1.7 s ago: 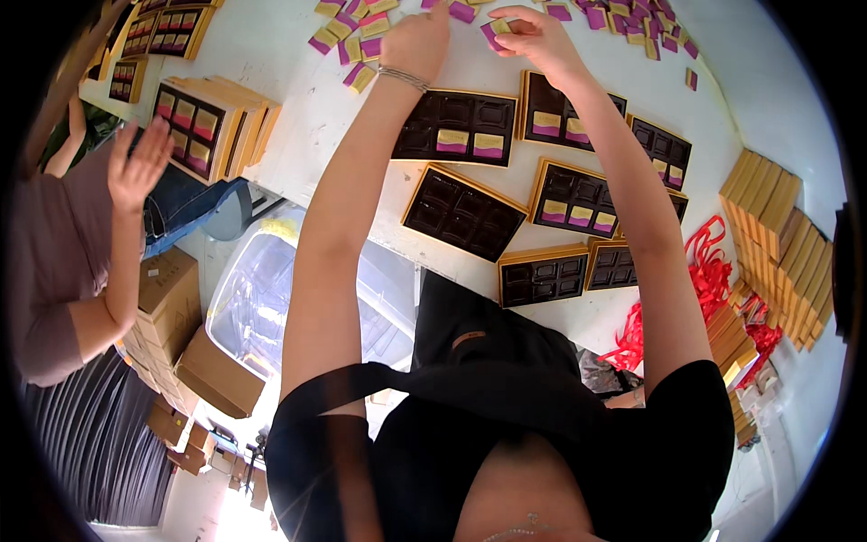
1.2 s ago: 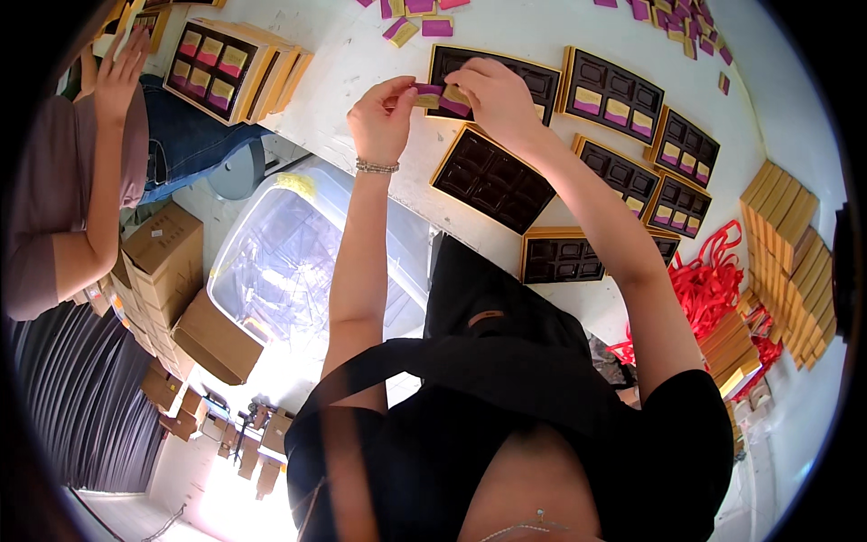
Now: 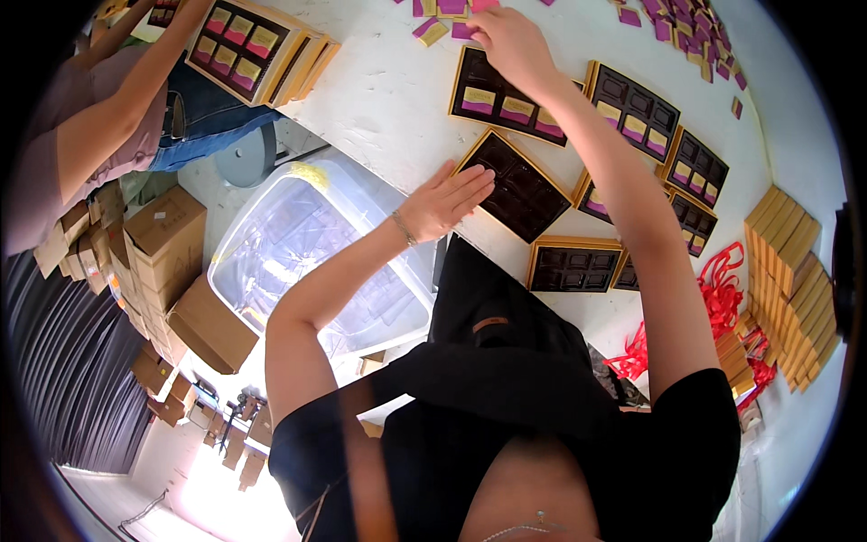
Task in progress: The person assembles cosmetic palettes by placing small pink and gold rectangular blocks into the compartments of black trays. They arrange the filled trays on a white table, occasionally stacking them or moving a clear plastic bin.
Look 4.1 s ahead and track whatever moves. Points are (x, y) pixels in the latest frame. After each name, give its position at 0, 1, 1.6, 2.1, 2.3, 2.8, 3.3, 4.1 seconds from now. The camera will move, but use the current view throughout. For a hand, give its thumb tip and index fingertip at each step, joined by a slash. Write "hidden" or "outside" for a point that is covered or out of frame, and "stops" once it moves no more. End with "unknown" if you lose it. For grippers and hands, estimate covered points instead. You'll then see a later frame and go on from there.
purple and gold block: hidden hidden (404, 43) (404, 43) (417, 42) (503, 183) hidden hidden
left hand: (473, 215)/(490, 185) (497, 192)/(494, 180) (502, 221)/(513, 184) (486, 195)/(484, 154) (414, 50)/(411, 28) (497, 182)/(503, 166) (547, 290)/(559, 281) (532, 288)/(551, 265)
right hand: (477, 38)/(474, 28) (549, 209)/(554, 194) (503, 243)/(525, 210) (518, 194)/(524, 164) (458, 22)/(454, 7) (449, 32)/(442, 22) (537, 94)/(521, 80) (559, 291)/(570, 271)

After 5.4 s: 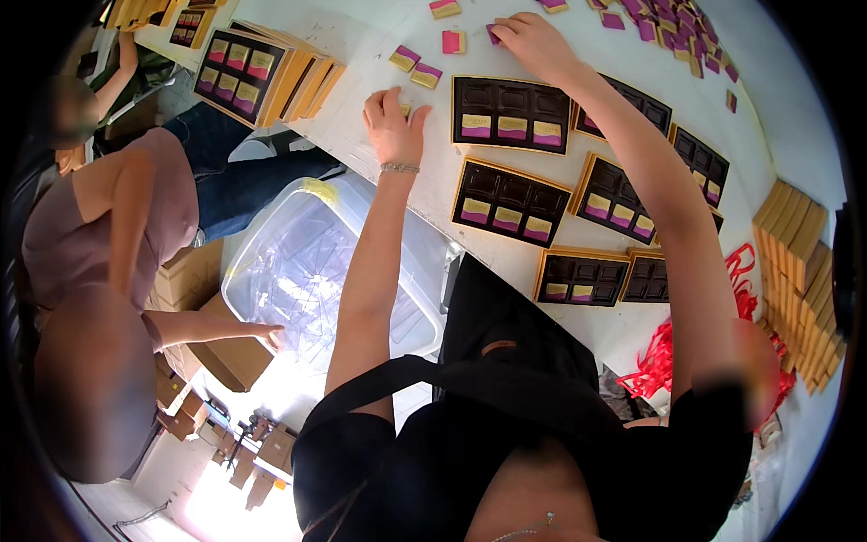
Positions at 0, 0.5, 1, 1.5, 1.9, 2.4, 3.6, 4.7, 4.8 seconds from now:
purple and gold block: (404, 110) (550, 235) (605, 292) stops
purple and gold block: (496, 33) (643, 241) (636, 290) hidden hidden hidden hidden hidden hidden
purple and gold block: (404, 58) (404, 58) (404, 58) (395, 67) (388, 74) (380, 81) hidden hidden hidden
left hand: (422, 111)/(400, 89) (542, 220)/(546, 208) (589, 294)/(603, 280) (579, 297)/(601, 280) (399, 77)/(417, 53) (390, 86)/(382, 81) (627, 294)/(647, 279) outside outside
right hand: (504, 41)/(492, 25) (641, 211)/(631, 211) (629, 292)/(636, 275) (615, 298)/(633, 275) (495, 75)/(482, 63) (407, 75)/(402, 69) (636, 299)/(661, 281) outside outside

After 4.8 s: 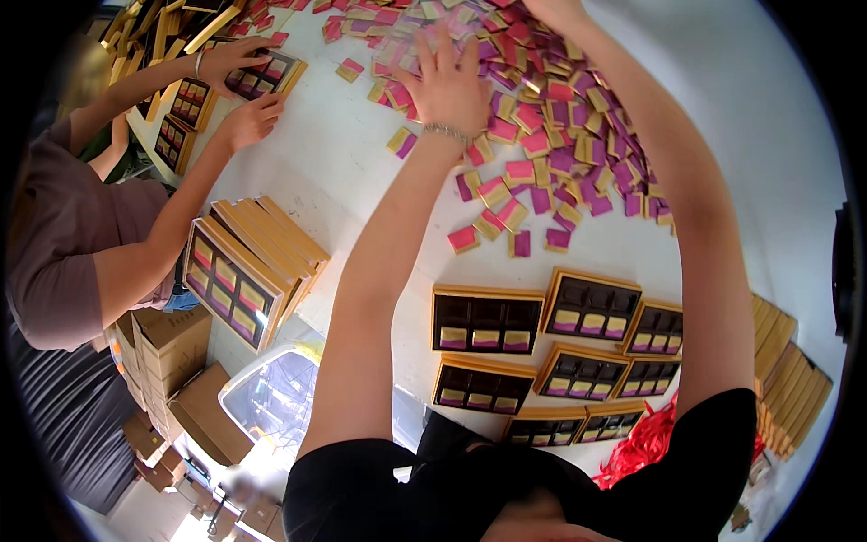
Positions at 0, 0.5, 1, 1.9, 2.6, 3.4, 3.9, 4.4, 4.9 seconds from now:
pink and gold block: hidden hidden hidden hidden (408, 271) (461, 311) (459, 314) stops
pink and gold block: hidden hidden hidden hidden hidden (447, 241) (483, 300) (490, 320) (490, 320)
left hand: (494, 83)/(463, 39) (386, 26)/(365, 13) (448, 228)/(399, 158) (430, 238)/(420, 212) (411, 273)/(409, 249) (449, 304)/(460, 293) (472, 353)/(467, 300) (484, 270)/(487, 246) (477, 249)/(490, 232)
right hand: outside (445, 7)/outside (446, 61)/(456, 43) (450, 244)/(454, 221) (455, 241)/(439, 224) (453, 251)/(446, 233) (486, 348)/(488, 310) (509, 242)/(496, 230) (581, 279)/(579, 264)

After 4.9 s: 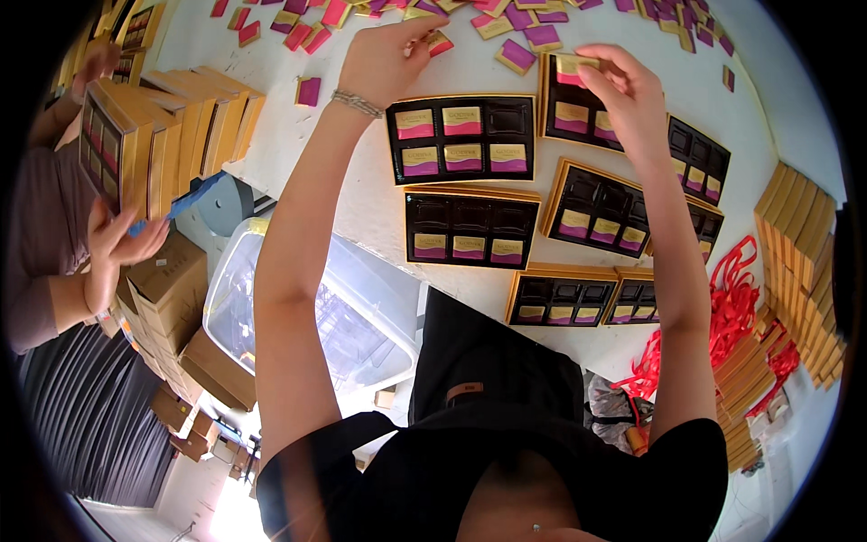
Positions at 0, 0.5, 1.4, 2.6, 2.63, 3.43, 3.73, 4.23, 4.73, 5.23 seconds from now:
pink and gold block: (436, 43) (501, 130) hidden (504, 114) stops
pink and gold block: hidden hidden hidden hidden hidden hidden hidden (651, 68) (675, 138) (678, 143)
pink and gold block: hidden hidden hidden hidden hidden hidden hidden (715, 115) (692, 144) (695, 147)
left hand: (432, 45)/(446, 24) (497, 140)/(508, 104) (536, 194)/(521, 111) (604, 124)/(613, 85) (604, 131)/(612, 85) (520, 22)/outside (441, 1)/outside (629, 61)/(632, 42) (669, 144)/(674, 116) (612, 93)/(608, 31)
right hand: (578, 64)/(571, 48) (575, 87)/(584, 56) (481, 3)/outside (656, 105)/(658, 95) (657, 107)/(659, 99) (643, 87)/(627, 49) (494, 11)/outside (708, 96)/(700, 79) (694, 161)/(696, 135) (690, 135)/(691, 113)

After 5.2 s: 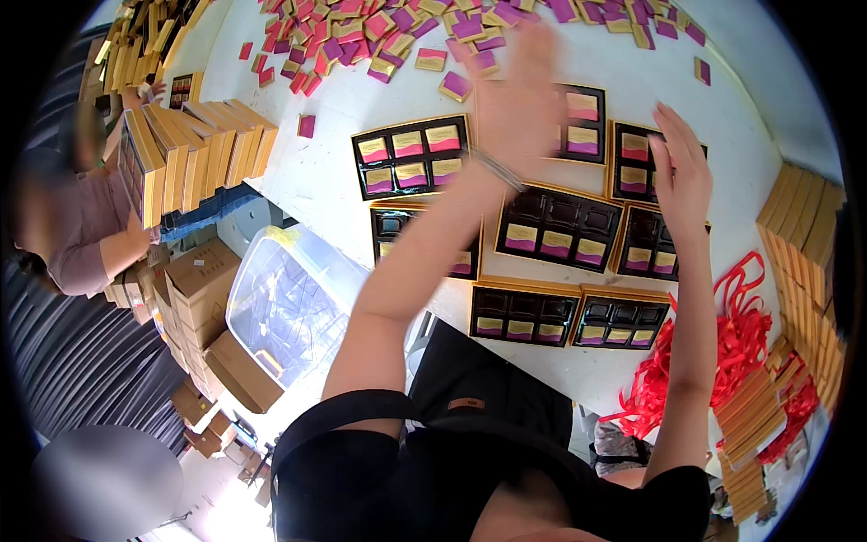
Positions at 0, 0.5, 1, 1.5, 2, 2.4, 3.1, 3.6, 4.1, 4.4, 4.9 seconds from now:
pink and gold block: hidden hidden (677, 114) (707, 167) (699, 161) (690, 158) stops
pink and gold block: hidden hidden (586, 86) (627, 199) (579, 213) (585, 215) (597, 219) stops
pink and gold block: hidden hidden hidden hidden hidden hidden hidden hidden (443, 215) (423, 229) (423, 229)
left hand: (554, 106)/(536, 45) (376, 30)/(374, 16) (579, 78)/(582, 60) (613, 186)/(612, 173) (570, 207)/(568, 192) (592, 268)/(603, 218) (567, 211)/(555, 137) (369, 32)/(350, 15) (415, 236)/(398, 209) (410, 254)/(395, 222) (366, 199)/(336, 164)
right hand: (648, 135)/(646, 111) (431, 58)/(432, 48) (679, 109)/(671, 96) (700, 163)/(703, 163) (693, 155)/(689, 157) (678, 180)/(687, 156) (648, 125)/(645, 100) (408, 52)/(387, 42) (436, 205)/(453, 198) (432, 256)/(442, 225) (421, 176)/(412, 144)

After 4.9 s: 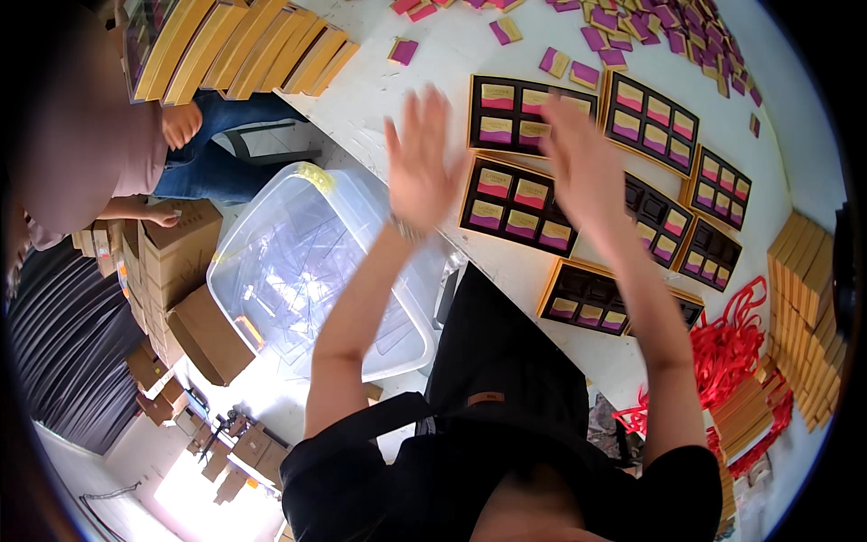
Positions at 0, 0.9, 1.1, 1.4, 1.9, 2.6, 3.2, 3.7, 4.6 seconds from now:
pink and gold block: hidden (525, 123) (558, 206) (574, 206) stops
pink and gold block: hidden (591, 126) (622, 221) (629, 197) stops
pink and gold block: hidden hidden hidden hidden hidden (414, 35) (621, 161) (630, 179) (642, 207)
pink and gold block: hidden hidden hidden hidden hidden hidden (690, 169) (704, 228) hidden
left hand: (460, 146)/(445, 97) (512, 134)/(508, 106) (544, 208)/(553, 187) (559, 234)/(566, 188) (559, 259)/(564, 192) (420, 35)/(412, 15) (619, 167)/(619, 148) (644, 235)/(660, 199) outside
right hand: (543, 138)/(543, 103) (595, 111)/(588, 107) (626, 204)/(624, 200) (628, 192)/(639, 180) (582, 232)/(620, 189) (444, 1)/outside (694, 166)/(689, 150) (716, 228)/(715, 215) (691, 263)/(702, 224)

